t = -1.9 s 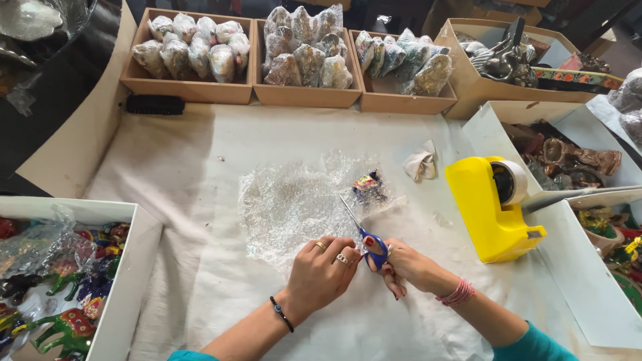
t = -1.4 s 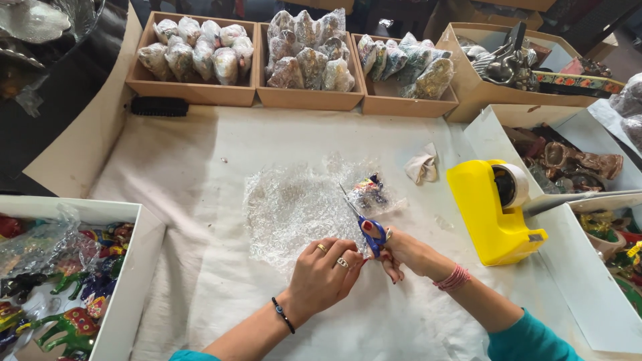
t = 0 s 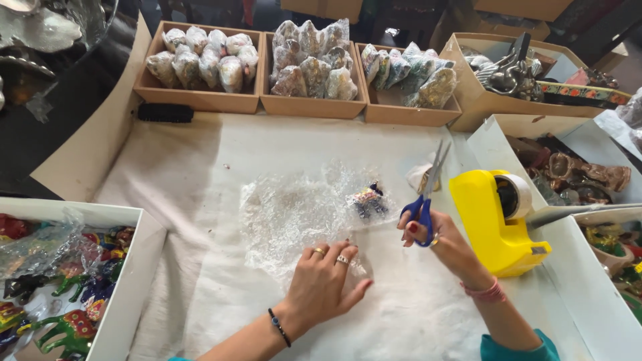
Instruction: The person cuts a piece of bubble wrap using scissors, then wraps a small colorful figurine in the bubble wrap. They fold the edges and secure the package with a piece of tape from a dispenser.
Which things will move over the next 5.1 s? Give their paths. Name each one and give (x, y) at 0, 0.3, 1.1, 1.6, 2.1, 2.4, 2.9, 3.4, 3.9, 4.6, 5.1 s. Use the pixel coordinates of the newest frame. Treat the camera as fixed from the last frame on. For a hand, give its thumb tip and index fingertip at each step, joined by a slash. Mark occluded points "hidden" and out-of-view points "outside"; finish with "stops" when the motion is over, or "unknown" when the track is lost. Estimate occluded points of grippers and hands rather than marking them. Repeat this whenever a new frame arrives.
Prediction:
blue-handled scissors: (424, 197) (400, 218) (393, 219) (389, 224) (395, 222) (380, 228) (338, 286) (326, 266) (337, 267) (336, 260) (330, 245)
large sheet of bubble wrap: (299, 229) (307, 240) (282, 227) (264, 209) (268, 203) (272, 209) (268, 210) (266, 209) (284, 204) (278, 210) (279, 209)
left hand: (365, 281)/(350, 250) (320, 230)/(329, 220) (264, 212)/(251, 206) (264, 210)/(239, 195) (311, 261)/(288, 192) (293, 216)/(283, 193) (287, 213)/(290, 191) (285, 215)/(282, 190) (323, 259)/(292, 209) (298, 254)/(303, 243) (301, 258)/(306, 247)
right hand: (410, 225)/(404, 228) (394, 245)/(397, 238) (389, 247)/(385, 231) (387, 254)/(382, 238) (395, 253)/(384, 240) (392, 255)/(374, 256) (349, 294)/(354, 321) (346, 284)/(336, 290) (352, 287)/(348, 291) (353, 264)/(352, 280) (341, 252)/(347, 274)

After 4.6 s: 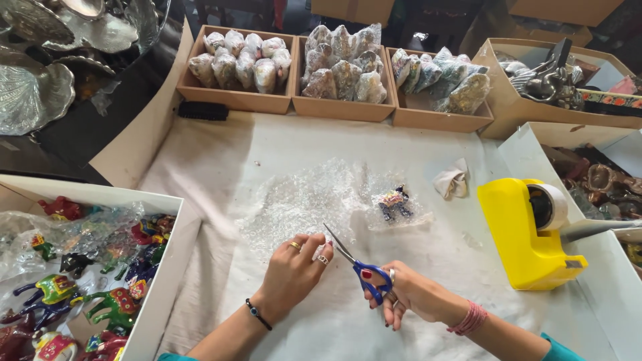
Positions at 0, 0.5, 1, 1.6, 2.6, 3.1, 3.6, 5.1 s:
blue-handled scissors: (358, 265) (352, 249) (355, 247) (353, 251) (348, 239) (347, 226) (349, 223) (362, 273)
large sheet of bubble wrap: (304, 213) (305, 211) (307, 211) (305, 211) (307, 213) (315, 211) (318, 210) (307, 268)
left hand: (321, 256)/(327, 246) (324, 261)/(330, 250) (325, 259)/(331, 250) (325, 258)/(331, 250) (329, 260)/(335, 252) (332, 266)/(340, 261) (333, 267)/(339, 265) (323, 256)/(323, 249)
right hand: (376, 270)/(373, 285) (364, 257)/(368, 280) (368, 252)/(369, 280) (363, 265)/(365, 280) (359, 254)/(359, 267) (361, 232)/(358, 258) (368, 228)/(358, 251) (380, 298)/(374, 303)

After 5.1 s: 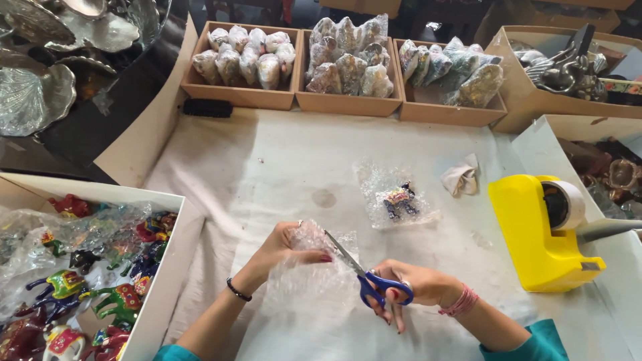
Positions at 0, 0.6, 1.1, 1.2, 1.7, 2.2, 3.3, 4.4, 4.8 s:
blue-handled scissors: (365, 275) (358, 269) (376, 252) (425, 228) (487, 229) (478, 243) (533, 301) stops
dark blue painted camel figurine: (400, 200) (400, 200) (400, 200) (400, 200) (400, 200) (400, 200) (400, 200) (397, 219) (389, 222)
small piece of bubble wrap: (394, 197) (394, 197) (394, 197) (394, 197) (394, 197) (394, 197) (394, 197) (395, 227) (391, 226)
large sheet of bubble wrap: (309, 269) (311, 285) (323, 293) (319, 290) (257, 266) (56, 248) (140, 269) stops
left hand: (326, 256)/(327, 250) (335, 270)/(339, 264) (346, 288)/(351, 283) (343, 270)/(348, 252) (267, 236)/(259, 208) (88, 259)/(75, 236) (232, 249)/(212, 225) (378, 276)/(392, 262) (381, 275)/(383, 271)
right hand: (383, 301)/(378, 305) (384, 287)/(377, 298) (386, 280)/(384, 278) (418, 234)/(420, 229) (499, 252)/(502, 248) (495, 265)/(501, 256) (494, 283)/(504, 271) (402, 244)/(407, 208) (395, 248)/(400, 212)

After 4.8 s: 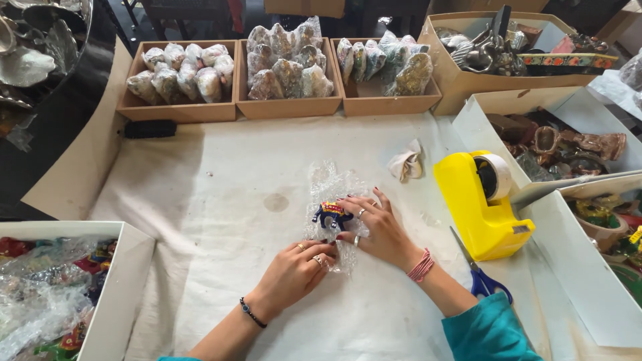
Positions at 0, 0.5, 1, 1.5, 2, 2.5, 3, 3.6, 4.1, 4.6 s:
dark blue painted camel figurine: (332, 214) (339, 208) (337, 205) (339, 208) (336, 207) (334, 214) (335, 218) (330, 219) (343, 216) (345, 218)
small piece of bubble wrap: (333, 218) (338, 217) (336, 215) (338, 203) (340, 200) (336, 206) (337, 209) (331, 211) (335, 204) (338, 206)
left hand: (327, 267)/(329, 263) (330, 278)/(332, 253) (329, 269)/(325, 266) (326, 246)/(325, 242) (329, 195)/(327, 196) (329, 201)/(325, 200) (328, 204)/(325, 204) (319, 197)/(311, 183) (342, 227)/(341, 200) (339, 226)/(343, 202)
right hand: (340, 238)/(340, 203) (345, 230)/(345, 197) (343, 228)/(342, 195) (371, 205)/(360, 183) (354, 212)/(355, 208) (366, 196)/(359, 196) (352, 215)/(354, 197) (353, 223)/(336, 208) (360, 212)/(354, 197) (363, 238)/(366, 228)

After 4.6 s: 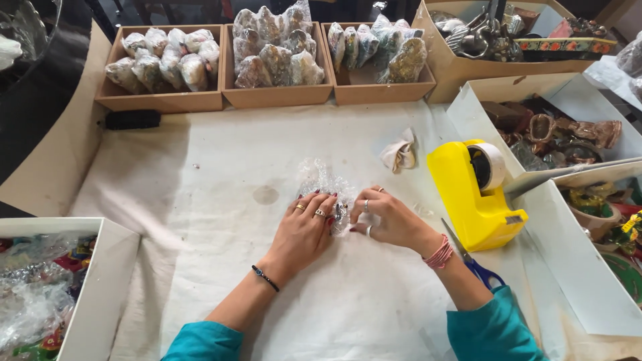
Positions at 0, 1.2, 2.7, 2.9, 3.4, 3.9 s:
dark blue painted camel figurine: (334, 212) (325, 209) (320, 213) (321, 213) (322, 211) (326, 210)
small piece of bubble wrap: (327, 199) (326, 208) (320, 215) (321, 215) (322, 213) (321, 205)
left hand: (328, 220)/(332, 195) (330, 255)/(348, 219) (328, 269)/(329, 267) (327, 275)/(335, 263) (323, 269)/(332, 267) (332, 244)/(333, 237)
right hand: (353, 231)/(356, 221) (350, 213)/(347, 205) (339, 226)/(339, 208) (339, 230)/(339, 204) (338, 226)/(341, 208) (352, 227)/(341, 211)

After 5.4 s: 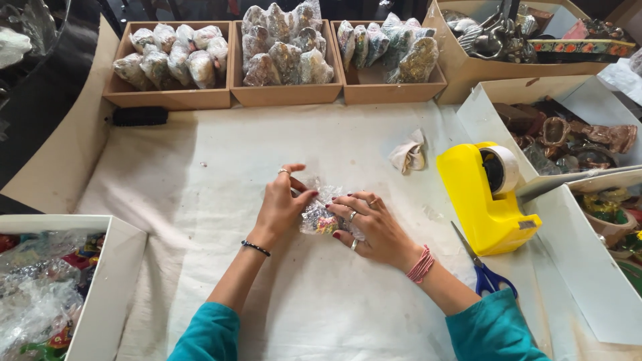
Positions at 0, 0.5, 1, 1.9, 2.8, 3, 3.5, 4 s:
dark blue painted camel figurine: (322, 220) (336, 221) (333, 219) (327, 226) (324, 231) (324, 233) (327, 235) (327, 225)
left hand: (318, 194)/(306, 170) (330, 224)/(326, 204) (324, 219)/(309, 196) (319, 215)/(319, 209) (324, 213)/(320, 203) (318, 210)/(318, 199) (337, 248)/(334, 214) (330, 232)/(325, 210)
right hand: (337, 236)/(330, 206) (338, 236)/(333, 206) (336, 239)/(347, 190) (346, 230)/(343, 216) (347, 231)/(337, 217) (338, 238)/(336, 223) (341, 240)/(335, 225) (343, 220)/(341, 215)

